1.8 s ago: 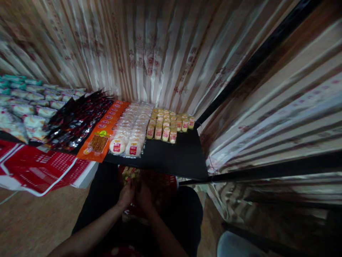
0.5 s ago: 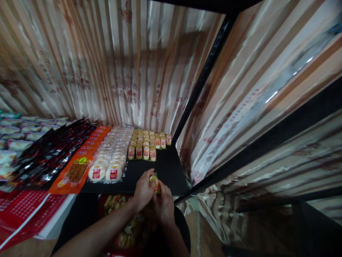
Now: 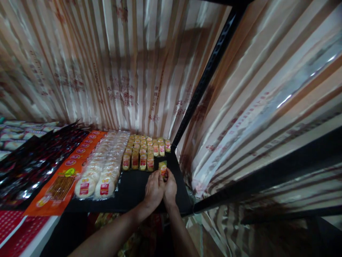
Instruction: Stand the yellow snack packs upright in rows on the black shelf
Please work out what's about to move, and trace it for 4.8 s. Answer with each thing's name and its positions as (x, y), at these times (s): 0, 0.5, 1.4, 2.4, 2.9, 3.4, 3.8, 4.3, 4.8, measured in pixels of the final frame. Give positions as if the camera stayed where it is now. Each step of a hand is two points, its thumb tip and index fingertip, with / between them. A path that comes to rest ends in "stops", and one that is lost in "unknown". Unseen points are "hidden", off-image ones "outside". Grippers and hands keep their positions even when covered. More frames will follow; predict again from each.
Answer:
yellow snack pack with red label: (164, 170) (159, 155) stops
yellow snack pack with red label: hidden hidden hidden hidden hidden hidden (135, 229) (140, 221) (161, 183)
left hand: (160, 178)/(162, 171) (161, 169)/(159, 162) (158, 180)/(160, 172) (107, 245)/(112, 235) (113, 236)/(117, 231) (117, 236)/(123, 228) (121, 231)/(124, 223) (133, 219)/(140, 208) (157, 188)/(160, 176)
right hand: (162, 174)/(165, 168) (158, 158)/(160, 157) (161, 167)/(160, 162) (123, 239)/(118, 231) (123, 236)/(122, 226) unknown

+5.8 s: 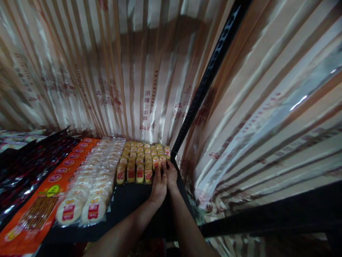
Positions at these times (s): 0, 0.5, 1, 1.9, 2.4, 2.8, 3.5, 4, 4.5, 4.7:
yellow snack pack with red label: hidden hidden hidden hidden hidden outside (162, 194) (159, 170) (156, 169) (156, 169)
left hand: (164, 175)/(159, 167) (164, 176)/(161, 168) (165, 188)/(165, 179) outside outside outside (152, 211)/(156, 200) (161, 189)/(162, 179) (159, 185)/(160, 176) (159, 185)/(160, 176)
right hand: (164, 163)/(164, 160) (163, 164)/(164, 159) (166, 176)/(168, 170) outside outside outside/(136, 240) (163, 202)/(166, 194) (162, 177)/(162, 170) (160, 178)/(159, 170) (161, 178)/(159, 169)

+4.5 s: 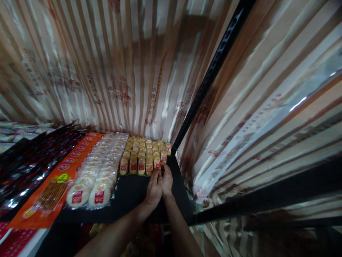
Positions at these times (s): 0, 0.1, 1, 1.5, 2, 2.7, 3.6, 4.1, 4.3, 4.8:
yellow snack pack with red label: hidden hidden hidden hidden hidden (109, 238) (152, 209) (171, 172) (169, 162) (165, 163)
left hand: (159, 178)/(160, 169) (160, 177)/(161, 170) outside/(137, 233) unknown
right hand: (161, 171)/(160, 164) (161, 171)/(160, 163) (138, 225)/(136, 216) (112, 235)/(108, 229) (115, 230)/(110, 224) (113, 249)/(112, 235) (152, 220)/(155, 203) (170, 176)/(174, 170) (168, 166)/(172, 162) (167, 165)/(169, 160)

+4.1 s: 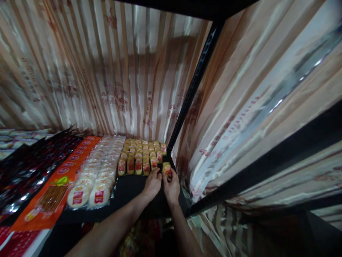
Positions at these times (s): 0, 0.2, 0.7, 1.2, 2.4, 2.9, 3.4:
yellow snack pack with red label: (167, 170) (165, 162) (161, 162) stops
right hand: (165, 173)/(169, 168) (164, 165)/(168, 161) (163, 164)/(164, 160) (160, 164)/(162, 160) (115, 241)/(110, 236) unknown

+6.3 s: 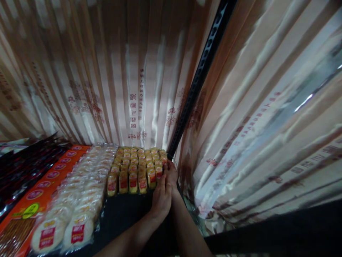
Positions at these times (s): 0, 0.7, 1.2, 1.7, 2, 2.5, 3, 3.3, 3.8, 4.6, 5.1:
yellow snack pack with red label: hidden hidden hidden hidden hidden hidden hidden hidden hidden outside (165, 211)
left hand: (167, 184)/(166, 175) (165, 186)/(166, 179) (163, 191)/(163, 184) (160, 202)/(162, 194) (151, 249)/(160, 242) outside outside outside outside outside/(135, 238) (159, 214)/(161, 197)
right hand: (166, 163)/(165, 160) (165, 161)/(166, 159) (168, 158)/(165, 155) (171, 162)/(168, 158) (175, 191)/(171, 181) outside outside outside outside outside/(139, 248) (164, 221)/(169, 205)

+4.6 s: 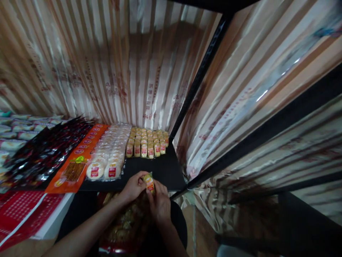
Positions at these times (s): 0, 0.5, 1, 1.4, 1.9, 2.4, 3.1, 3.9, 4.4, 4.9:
yellow snack pack with red label: (149, 183) (168, 166) (174, 149) (171, 143) (169, 144) stops
left hand: (146, 184)/(149, 176) (164, 167)/(165, 159) (171, 156)/(174, 151) (168, 156)/(170, 150) (167, 156)/(170, 152) (165, 158)/(169, 155) (139, 200)/(145, 198) (110, 203)/(111, 199) (112, 204)/(115, 199) (117, 204)/(120, 198)
right hand: (149, 190)/(152, 180) (167, 171)/(171, 164) unknown

